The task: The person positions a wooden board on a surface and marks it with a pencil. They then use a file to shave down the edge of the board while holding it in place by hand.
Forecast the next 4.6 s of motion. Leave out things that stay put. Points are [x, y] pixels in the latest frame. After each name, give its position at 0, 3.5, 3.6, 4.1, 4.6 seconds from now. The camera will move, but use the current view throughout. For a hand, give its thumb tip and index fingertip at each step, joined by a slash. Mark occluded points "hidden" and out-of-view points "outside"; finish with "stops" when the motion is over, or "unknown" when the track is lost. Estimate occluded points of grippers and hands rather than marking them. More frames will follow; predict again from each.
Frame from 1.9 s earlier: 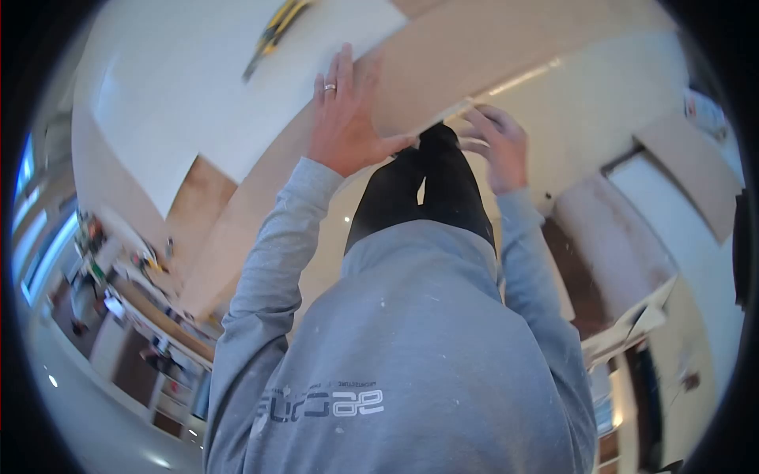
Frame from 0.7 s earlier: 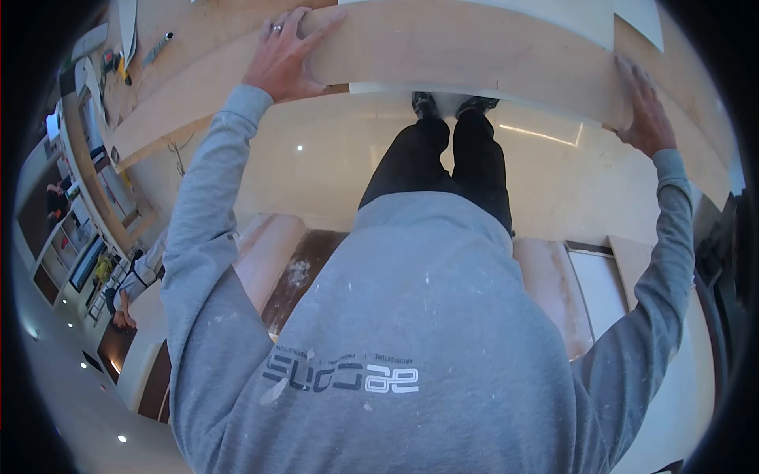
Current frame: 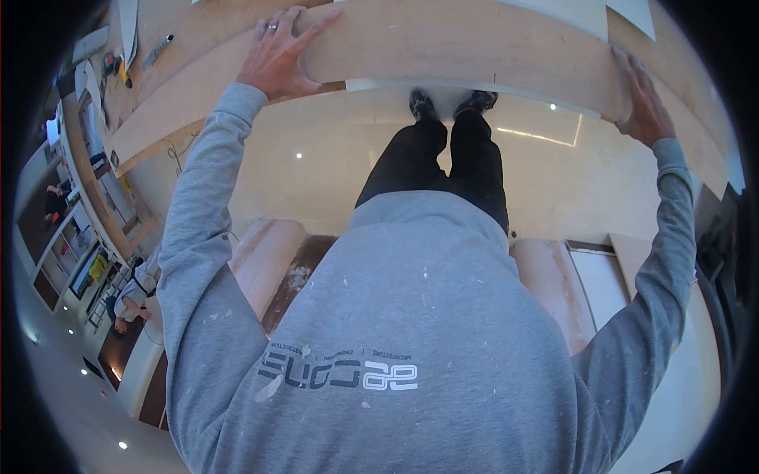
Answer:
long plywood board: [463, 43] hidden [412, 51] [473, 55] [485, 59]

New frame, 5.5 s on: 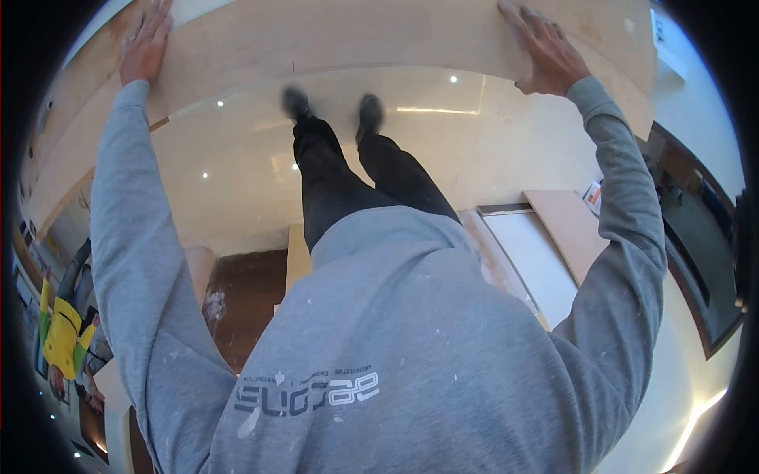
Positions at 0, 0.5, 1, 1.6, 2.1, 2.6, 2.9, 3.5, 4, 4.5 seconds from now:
long plywood board: [308, 33] [307, 34] [261, 37] [188, 58] [150, 83] [179, 91] [182, 78] [172, 88] [175, 84] [180, 90]
small pale hand file: hidden hidden hidden [193, 101] [187, 97] [182, 103] [183, 100] [188, 104] [189, 107] [209, 114]
left hand: [166, 22]/outside [174, 21]/outside [138, 80]/[120, 58] [186, 101]/[194, 101] [187, 98]/[193, 103] [181, 104]/[190, 104] [182, 105]/[191, 104] [189, 106]/[192, 102] [183, 106]/[189, 102] [199, 109]/[201, 101]
right hand: [525, 80]/[512, 6] [523, 77]/[508, 6] [530, 74]/[510, 5] [217, 36]/outside [144, 95]/[119, 52] [113, 151]/[80, 118] [115, 142]/[78, 118] [113, 150]/[80, 127] [114, 147]/[80, 126] [119, 141]/[83, 115]

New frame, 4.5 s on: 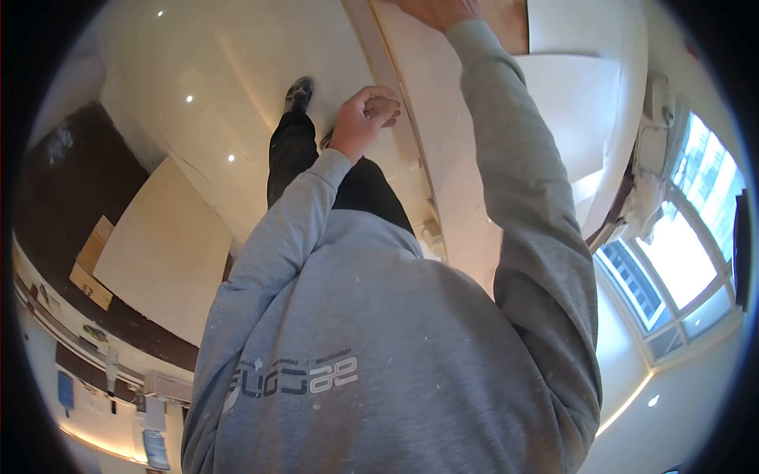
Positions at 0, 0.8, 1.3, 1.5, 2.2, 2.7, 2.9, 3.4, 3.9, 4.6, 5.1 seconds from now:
long plywood board: [436, 113] [442, 161] [449, 166] [452, 166] [451, 165] [453, 165] [453, 166] [452, 166] [450, 163] [439, 126] [443, 126]
small pale hand file: [382, 113] [429, 236] [428, 248] [429, 242] [436, 236] [438, 237] [438, 237] [440, 237] [437, 234] [368, 210] [325, 148]
left hand: [392, 105]/[392, 97] [438, 246]/[435, 224] [437, 257]/[434, 234] [438, 250]/[435, 230] [442, 240]/[437, 234] [441, 243]/[437, 232] [440, 242]/[437, 230] [442, 240]/[438, 233] [442, 237]/[438, 233] [379, 212]/[375, 202] [340, 158]/[340, 134]
right hand: outside [449, 279]/[484, 253] [455, 282]/[488, 259] [457, 283]/[491, 260] [455, 281]/[488, 259] stops

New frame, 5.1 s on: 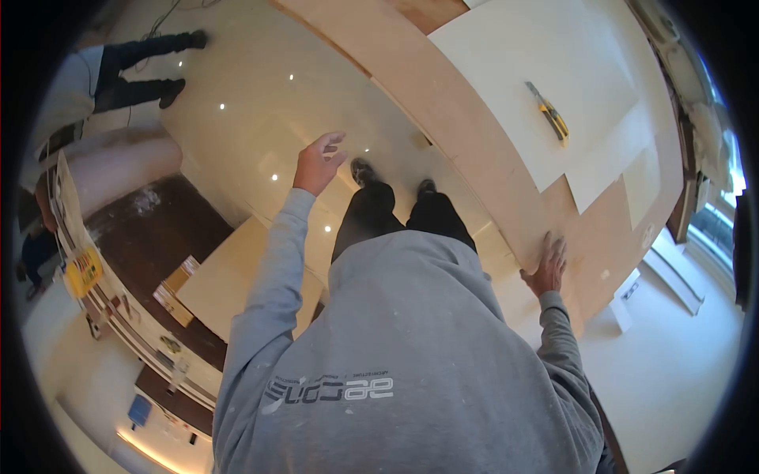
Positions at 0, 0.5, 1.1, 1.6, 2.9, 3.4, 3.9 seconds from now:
long plywood board: [451, 113] [440, 106] [386, 56] [370, 41] [386, 53] stops
small pale hand file: [332, 149] [346, 103] hidden hidden [337, 82] [358, 84] [362, 87]
left hand: [346, 153]/[342, 136] [359, 98]/[359, 92] [291, 114]/[291, 107] [214, 119]/[218, 105] outside stops
right hand: [526, 272]/[552, 234] [517, 265]/[550, 230] [514, 268]/[548, 245] [425, 237]/[434, 235] [345, 75]/[345, 74] [369, 81]/[366, 80] [369, 83]/[366, 82]

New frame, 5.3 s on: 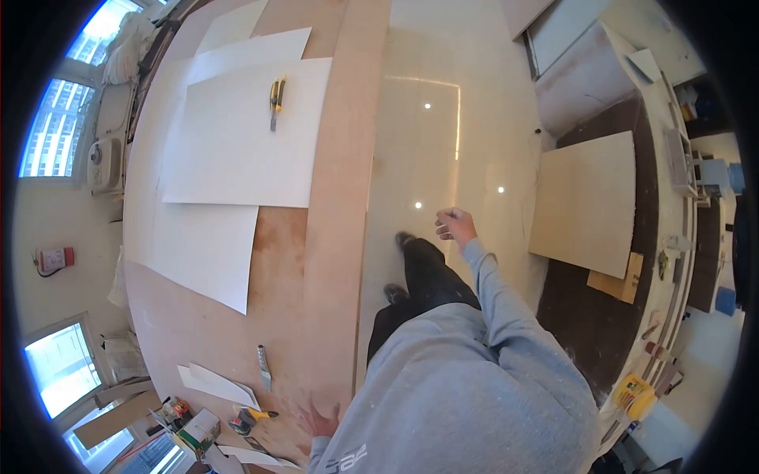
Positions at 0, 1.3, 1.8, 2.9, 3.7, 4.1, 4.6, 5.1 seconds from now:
long plywood board: [342, 172] [343, 135] hidden [342, 164] [340, 201] stops
small pale hand file: [446, 214] hidden hidden [418, 210] [368, 258] [368, 238] stops
left hand: [335, 404]/[308, 389] [338, 64]/[335, 58] unknown
right hand: [439, 212]/[438, 215] [379, 22]/[390, 15] [399, 3]/[400, 11] [398, 201]/[396, 204] [360, 257]/[368, 259] [364, 241]/[371, 241] stops

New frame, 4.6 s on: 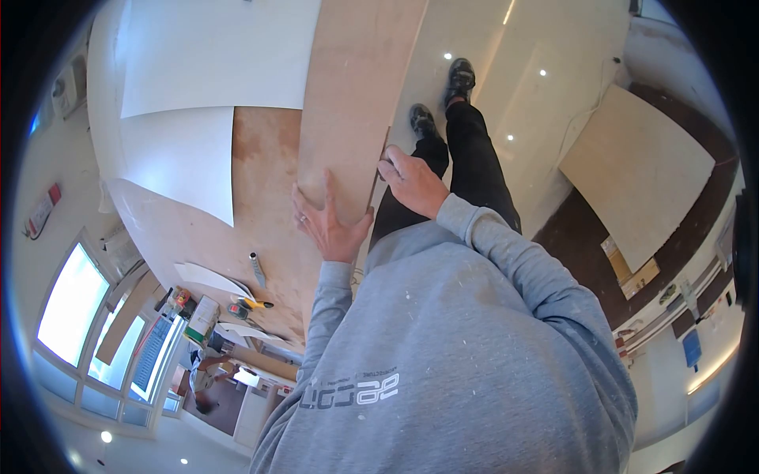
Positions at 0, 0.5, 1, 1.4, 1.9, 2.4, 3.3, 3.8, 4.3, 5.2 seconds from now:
long plywood board: [351, 89] [351, 91] [361, 60] [361, 52] [359, 31] outside outside outside outside [385, 24]
small pale hand file: [385, 159] [386, 158] [387, 158] [390, 155] [387, 157] hidden hidden hidden hidden [526, 210]
left hand: [367, 211]/[326, 170] [369, 212]/[328, 169] [367, 214]/[330, 171] [370, 213]/[331, 169] [372, 212]/[327, 167] [359, 116]/[325, 84] unknown
right hand: [381, 164]/[393, 165] [381, 164]/[389, 165] [382, 164]/[389, 164] [384, 164]/[392, 163] [385, 162]/[383, 156] [437, 111]/[432, 117] unknown

